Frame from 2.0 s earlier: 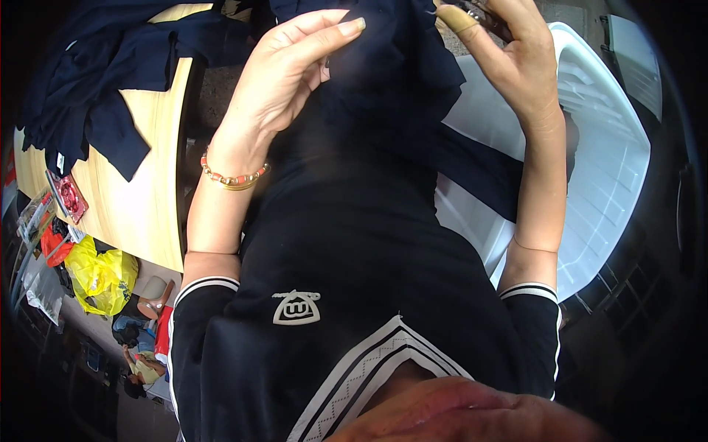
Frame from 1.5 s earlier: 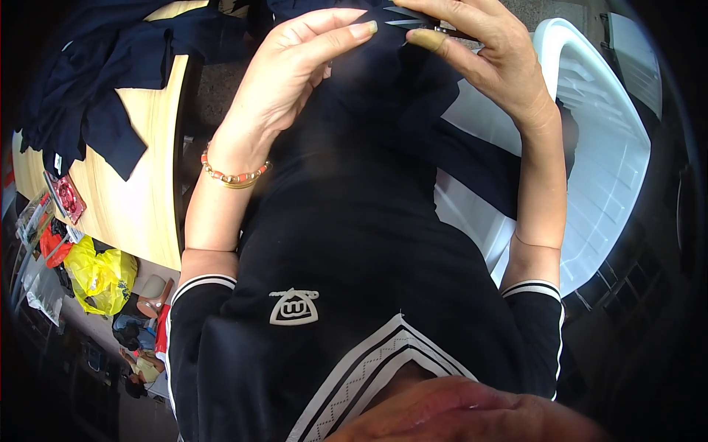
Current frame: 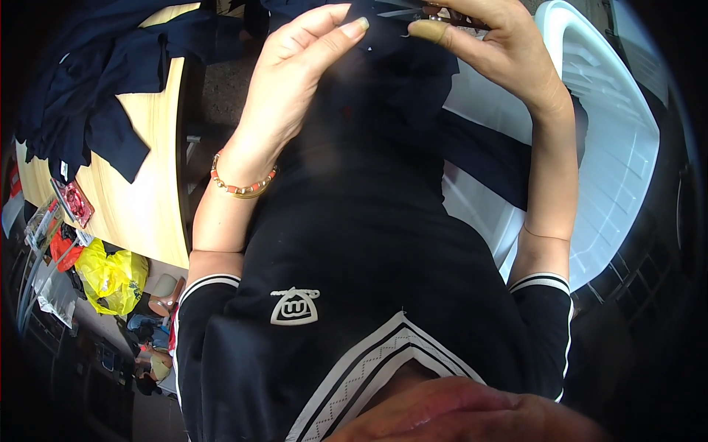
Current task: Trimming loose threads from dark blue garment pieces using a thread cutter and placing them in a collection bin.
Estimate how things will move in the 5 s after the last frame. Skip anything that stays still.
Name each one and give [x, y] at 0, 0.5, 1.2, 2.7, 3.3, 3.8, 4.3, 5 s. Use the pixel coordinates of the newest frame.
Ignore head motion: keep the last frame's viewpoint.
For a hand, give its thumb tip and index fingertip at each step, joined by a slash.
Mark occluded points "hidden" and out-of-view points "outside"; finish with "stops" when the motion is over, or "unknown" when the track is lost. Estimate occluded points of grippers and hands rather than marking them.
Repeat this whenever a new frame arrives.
thread snips: [426, 13] [416, 20] hidden [431, 52] [409, 45] [371, 50] [368, 49] [342, 56]
navy buttoned garment: [385, 64] [386, 66] [392, 57] [360, 78] [355, 76] [350, 82] [351, 82] [351, 93]
left hand: [337, 28]/[352, 12] [343, 36]/[359, 16] [343, 51]/[360, 27] [316, 67]/[298, 36] [324, 68]/[309, 52] [316, 76]/[308, 57] [315, 73]/[307, 65] [302, 52]/[303, 50]
right hand: [420, 32]/outside [416, 39]/[388, 1] [448, 5]/outside [444, 61]/[448, 45] [403, 63]/[410, 34] [375, 63]/[371, 43] [372, 61]/[369, 41] [353, 66]/[350, 44]

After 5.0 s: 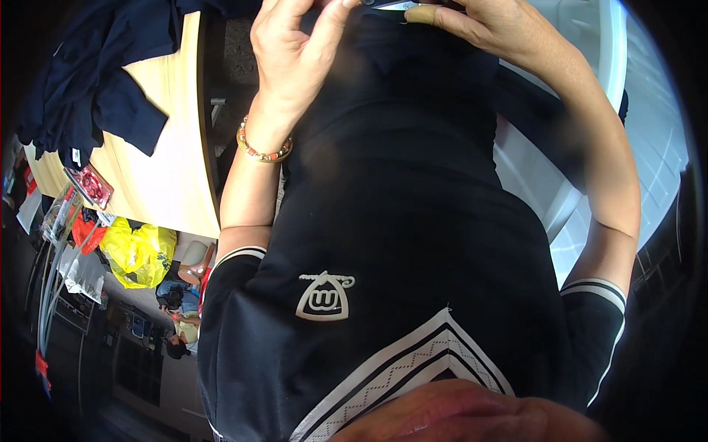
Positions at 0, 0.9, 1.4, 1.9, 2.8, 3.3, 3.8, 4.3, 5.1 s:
thread snips: [396, 3] hidden hidden hidden hidden hidden hidden outside [424, 2]
navy buttoned garment: [409, 44] [412, 44] [410, 44] [411, 43] [454, 41] [446, 40] [446, 36] [430, 35] [427, 41]
left hand: outside outside outside outside outside [434, 18]/outside [411, 7]/outside outside outside

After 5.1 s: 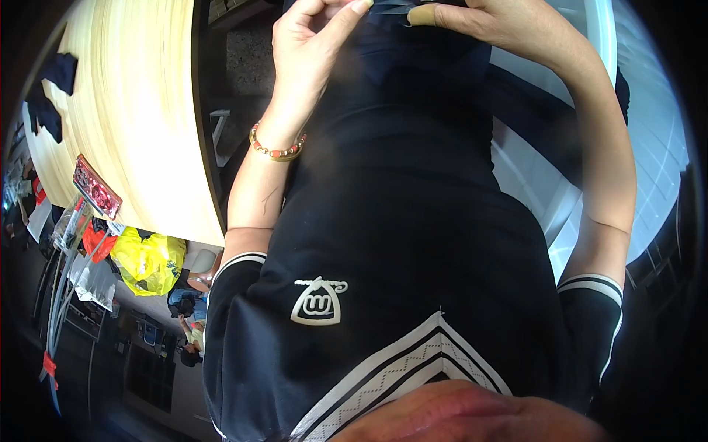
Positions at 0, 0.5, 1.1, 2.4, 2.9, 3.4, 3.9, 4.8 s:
navy buttoned garment: [409, 44] [410, 45] [412, 49] [417, 54] outside hidden hidden hidden
left hand: [361, 6]/[360, 2] outside [360, 1]/outside [344, 1]/outside [420, 38]/[466, 3] unknown
right hand: [414, 14]/[410, 1] [409, 5]/outside [401, 9]/outside [410, 19]/[405, 9] outside unknown

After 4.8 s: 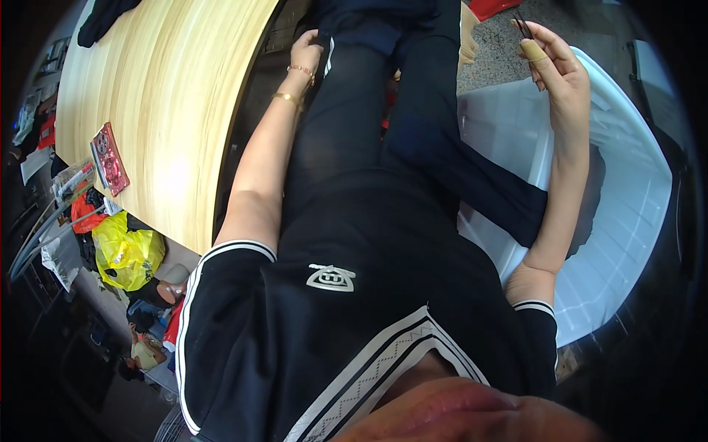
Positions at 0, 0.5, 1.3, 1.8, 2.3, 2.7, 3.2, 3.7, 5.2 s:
thread snips: [523, 30] [515, 32] [513, 82] [513, 78] [513, 76] [496, 81] [460, 90] [453, 90] [468, 81]
navy buttoned garment: [371, 20] [369, 20] [402, 50] [456, 125] [406, 101] [393, 109] [413, 97] [420, 106] [415, 93]
left hand: [323, 42]/[324, 31] [328, 39]/[312, 28] [335, 14]/[363, 4] [392, 100]/[384, 95] [397, 104]/[401, 82] [381, 97]/[387, 94] [408, 76]/[434, 49] [434, 69]/[454, 48] [401, 59]/[414, 57]
right hand: [530, 47]/[523, 23] [514, 47]/[509, 24] [446, 106]/[453, 39] [532, 133]/[521, 123] [494, 77]/[501, 88] [478, 86]/[482, 72] [457, 106]/[446, 68] [472, 123]/[478, 94] [456, 94]/[454, 60]

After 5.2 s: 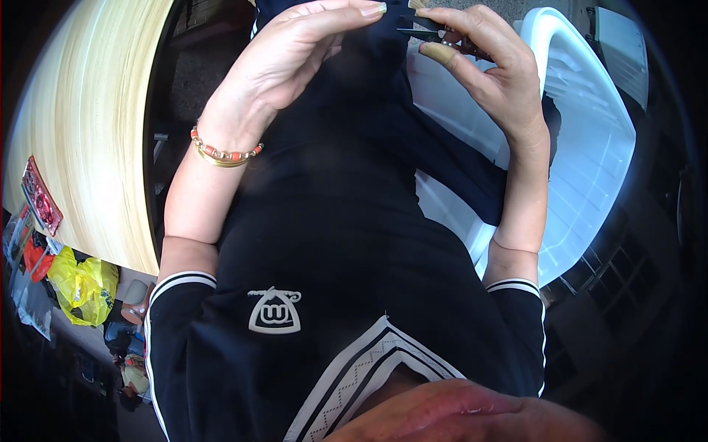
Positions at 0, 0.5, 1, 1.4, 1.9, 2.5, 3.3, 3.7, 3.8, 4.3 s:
thread snips: [438, 35] [428, 37] [424, 38] [458, 49] [465, 18] [434, 29] [544, 22] [523, 117] [517, 132] [505, 161]
right hand: [422, 50]/[422, 11] [424, 54]/[419, 17] [433, 55]/[418, 25] [413, 52]/[420, 39] [448, 28]/outside [433, 53]/[439, 17] [527, 26]/outside unknown

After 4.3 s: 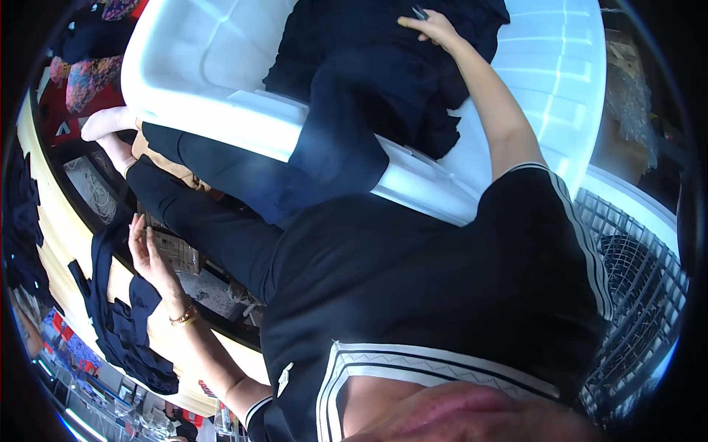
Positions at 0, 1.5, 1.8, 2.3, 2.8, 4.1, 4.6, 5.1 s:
bunch of navy garments: [382, 72] hidden [181, 268] [200, 191] [199, 178] [207, 208] [207, 208] hidden
bunch of navy garments: hidden hidden hidden [375, 68] [375, 68] [216, 53] [176, 392] [204, 182]
left hand: [148, 232]/[141, 220] [167, 349]/[149, 296] [199, 286]/[185, 270] [198, 210]/[168, 196] [197, 222]/[174, 205] [142, 227]/[120, 212] [144, 276]/[138, 253] [171, 205]/[144, 191]

